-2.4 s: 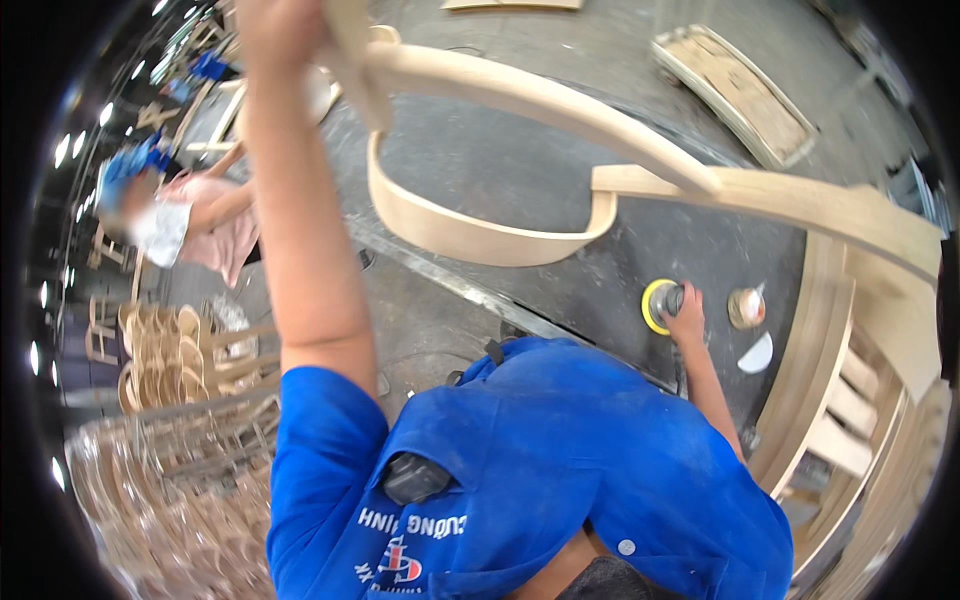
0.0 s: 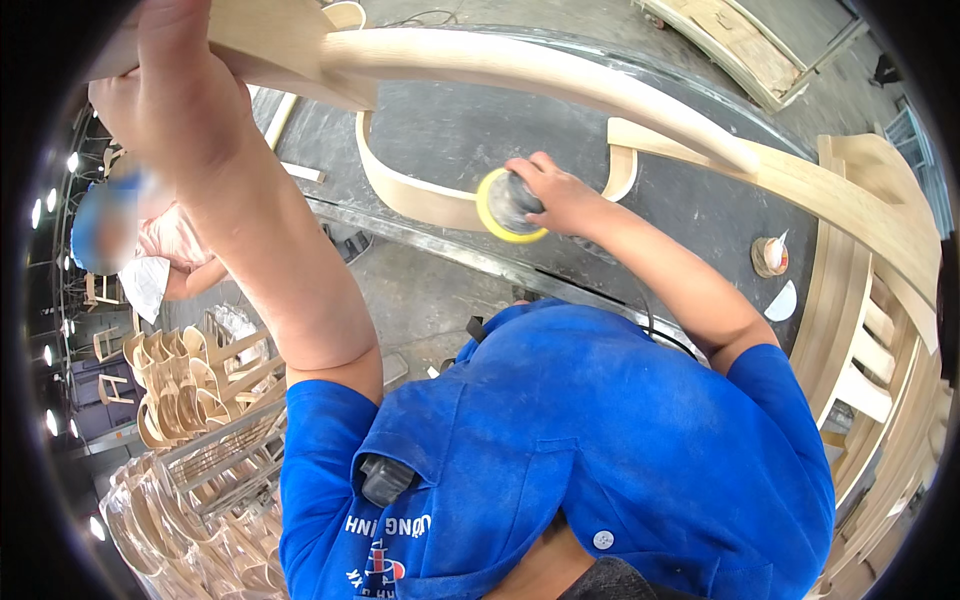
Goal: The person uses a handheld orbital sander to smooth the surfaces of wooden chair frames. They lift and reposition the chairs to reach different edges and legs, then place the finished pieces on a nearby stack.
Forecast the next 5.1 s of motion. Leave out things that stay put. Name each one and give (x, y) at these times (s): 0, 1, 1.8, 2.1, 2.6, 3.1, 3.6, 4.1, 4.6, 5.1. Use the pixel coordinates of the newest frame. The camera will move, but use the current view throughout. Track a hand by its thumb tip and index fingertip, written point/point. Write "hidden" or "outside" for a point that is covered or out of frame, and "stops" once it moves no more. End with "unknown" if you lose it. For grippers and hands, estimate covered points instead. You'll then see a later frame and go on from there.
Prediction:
yellow-pad orbital sander: (513, 204) (425, 194) (378, 167) (422, 199) (545, 208) (668, 234) (699, 279) (710, 283) stops
wooden chair back frame: (547, 72) (486, 55) (548, 54) (544, 41) (596, 53) (605, 59) (619, 36) (646, 17) (692, 39) (629, 34)
right hand: (532, 218)/(509, 168) (451, 199)/(415, 157) (398, 164)/(364, 131) (445, 211)/(411, 167) (557, 229)/(546, 178) (669, 244)/(682, 209) (699, 289)/(720, 261) (699, 261)/(718, 230) unknown

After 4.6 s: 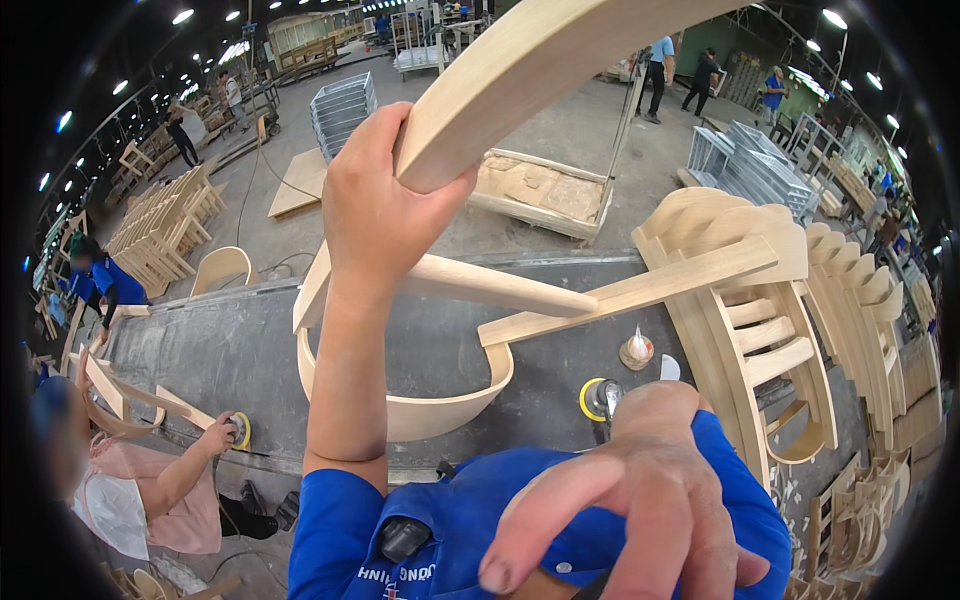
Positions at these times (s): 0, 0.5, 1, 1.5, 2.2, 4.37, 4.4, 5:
wooden chair back frame: (502, 288) (475, 295) (474, 251) (517, 251) (410, 280) (487, 266) (489, 268) (438, 420)
left hand: (465, 154)/(427, 120) (495, 159)/(446, 118) (337, 300)/(281, 268) (416, 424)/(416, 416) (104, 526)/(89, 484) (333, 133)/(283, 119) (335, 143)/(283, 130) (365, 480)/(281, 465)
right hand: (762, 568)/outside (546, 360)/(544, 269) (473, 276)/(489, 236) (492, 284)/(500, 249) (472, 227)/(478, 207) (806, 583)/(791, 567) (803, 593)/(779, 583) (767, 585)/(761, 564)

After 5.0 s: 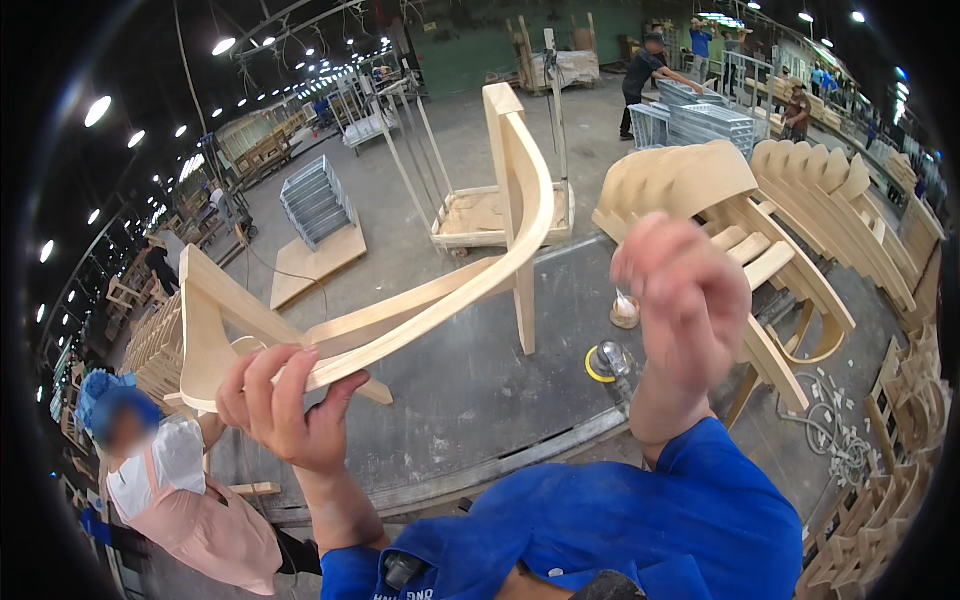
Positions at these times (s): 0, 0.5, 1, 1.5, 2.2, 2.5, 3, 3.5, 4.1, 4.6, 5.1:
yellow-pad orbital sander: (606, 361) (606, 361) (606, 361) (606, 361) (600, 366) (604, 367) (631, 261) (403, 424) (258, 467) (133, 525) (216, 462)
wooden chair back frame: (405, 304) (380, 351) (366, 350) (393, 331) (436, 284) (421, 304) (386, 349) (363, 368) (334, 373) (304, 379) (316, 391)
left hand: (368, 369)/(310, 350) (394, 415)/(344, 412) (387, 401)/(339, 395) (374, 388)/(327, 382) (351, 363)/(306, 362) (321, 388)/(258, 373) (326, 388)/(267, 380) (326, 358)/(274, 353) (300, 340)/(250, 337) (287, 330)/(242, 331) (299, 343)/(245, 343)
right hand: (668, 308)/(647, 294) (586, 270)/(584, 253) (474, 393)/(462, 352) (558, 308)/(576, 254) (601, 374)/(602, 342) (608, 368)/(610, 335) (658, 272)/(655, 179) (572, 311)/(470, 210) (490, 334)/(370, 248) (311, 374)/(216, 336) (465, 309)/(348, 222)

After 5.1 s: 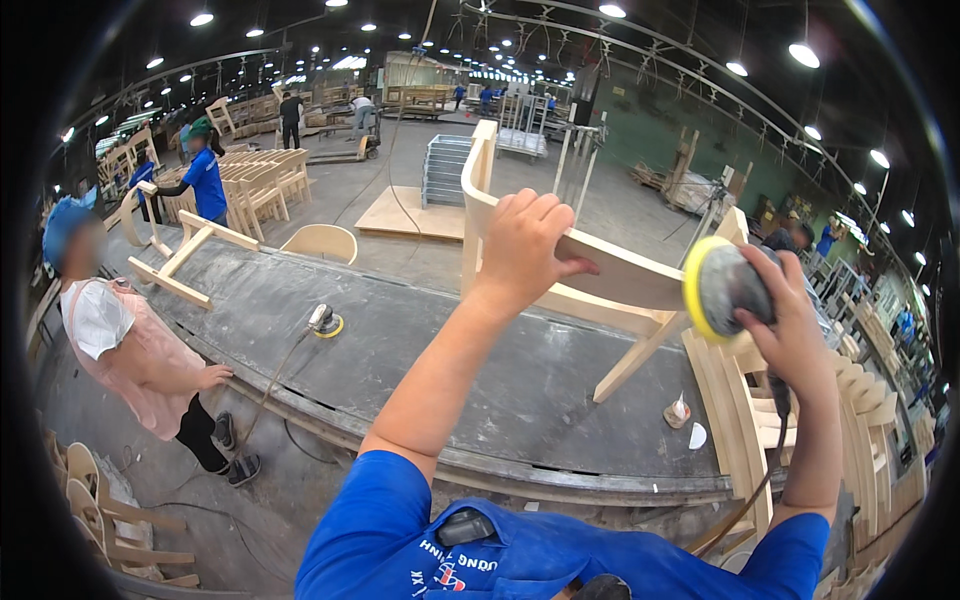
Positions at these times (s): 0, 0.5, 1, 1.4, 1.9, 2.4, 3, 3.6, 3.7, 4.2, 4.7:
yellow-pad orbital sander: (729, 289) (779, 346) (641, 454) (626, 437) stops
wooden chair back frame: (585, 307) (568, 306) (602, 299) (616, 292) (610, 296) (616, 301) (630, 298) (644, 305) (637, 302) (586, 331) (597, 322)
left hand: (591, 268)/(562, 234) (595, 263)/(565, 226) (589, 246)/(562, 208) (638, 229)/(586, 204) (638, 207)/(578, 192) (641, 216)/(581, 196) (548, 231)/(518, 179) (515, 246)/(469, 205) (511, 266)/(473, 234) (543, 338)/(534, 342) (550, 327)/(546, 320)
right hand: (748, 316)/(747, 247) (789, 363)/(811, 314) (645, 461)/(648, 431) (628, 446)/(628, 419) (625, 445)/(632, 416) (739, 231)/(746, 209) (735, 257)/(740, 259) (772, 254)/(752, 269) (776, 260)/(754, 274) (771, 277)/(760, 280) (751, 330)/(761, 302)

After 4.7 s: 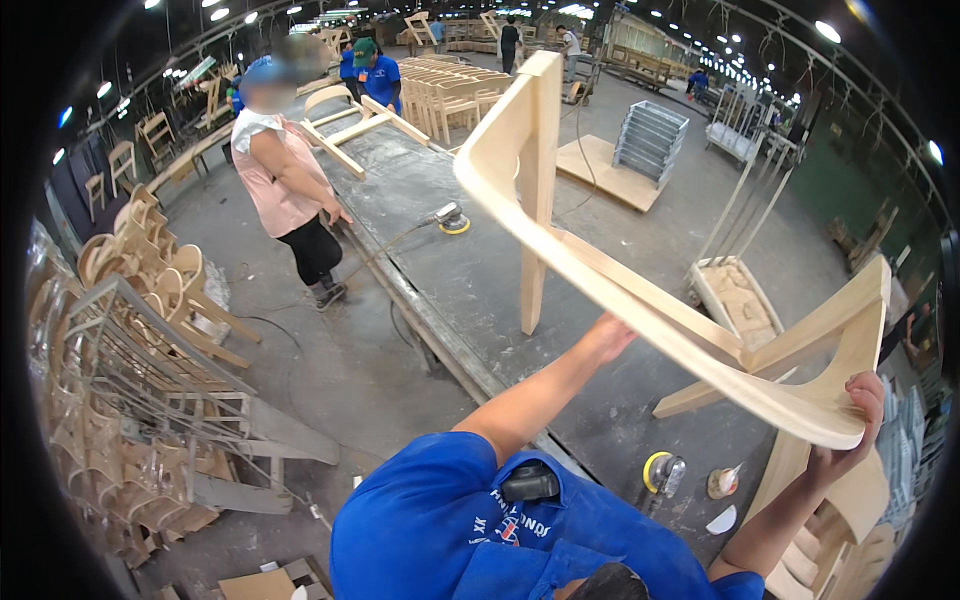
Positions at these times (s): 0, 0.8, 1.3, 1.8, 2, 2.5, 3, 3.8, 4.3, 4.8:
wooden chair back frame: (645, 300) (575, 237) (494, 288) (472, 306) (476, 301) (476, 295) (480, 288) stops
wooden chair back frame: (789, 591) (789, 591) (789, 591) (789, 591) (789, 591) (789, 591) (789, 591) (789, 591) (789, 591) outside
left hand: (627, 299)/(634, 295) (568, 209)/(556, 210) (487, 272)/(487, 283) (469, 297)/(466, 313) (475, 300)/(470, 314) (510, 331)/(510, 343) (565, 439)/(571, 453) (625, 438)/(616, 436) (634, 434)/(629, 435) (677, 468)/(673, 468)
right hand: (819, 420)/(852, 392) (868, 345)/(870, 331) (677, 255)/(674, 257) (617, 254)/(615, 261) (615, 251)/(614, 260) (605, 253)/(613, 258) (586, 410)/(581, 404) (601, 491)/(604, 495) (732, 574)/(726, 572) outside

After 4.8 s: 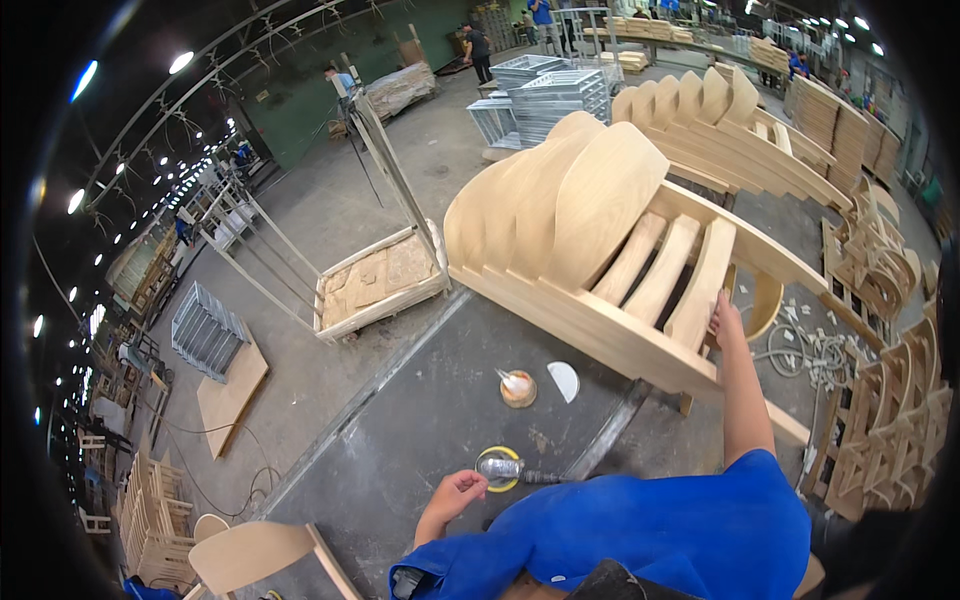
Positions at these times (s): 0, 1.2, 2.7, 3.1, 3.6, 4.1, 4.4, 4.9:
yellow-pad orbital sander: (499, 468) (499, 468) (499, 468) (499, 468) (499, 468) (493, 469) (479, 479) (411, 471)
wooden chair back frame: (701, 285) (774, 251) (281, 509) (260, 573) (271, 558) (294, 521) (302, 521) (303, 526)
left hand: (484, 485)/(485, 484) outside (341, 583)/(331, 594) (186, 559)/(142, 539) outside outside outside unknown
right hand: (716, 291)/(714, 303) (767, 291)/(756, 296) (356, 480)/(347, 457) (353, 496)/(339, 475) (333, 499)/(310, 486) (508, 478)/(486, 450) (487, 477)/(461, 452) (423, 469)/(393, 450)

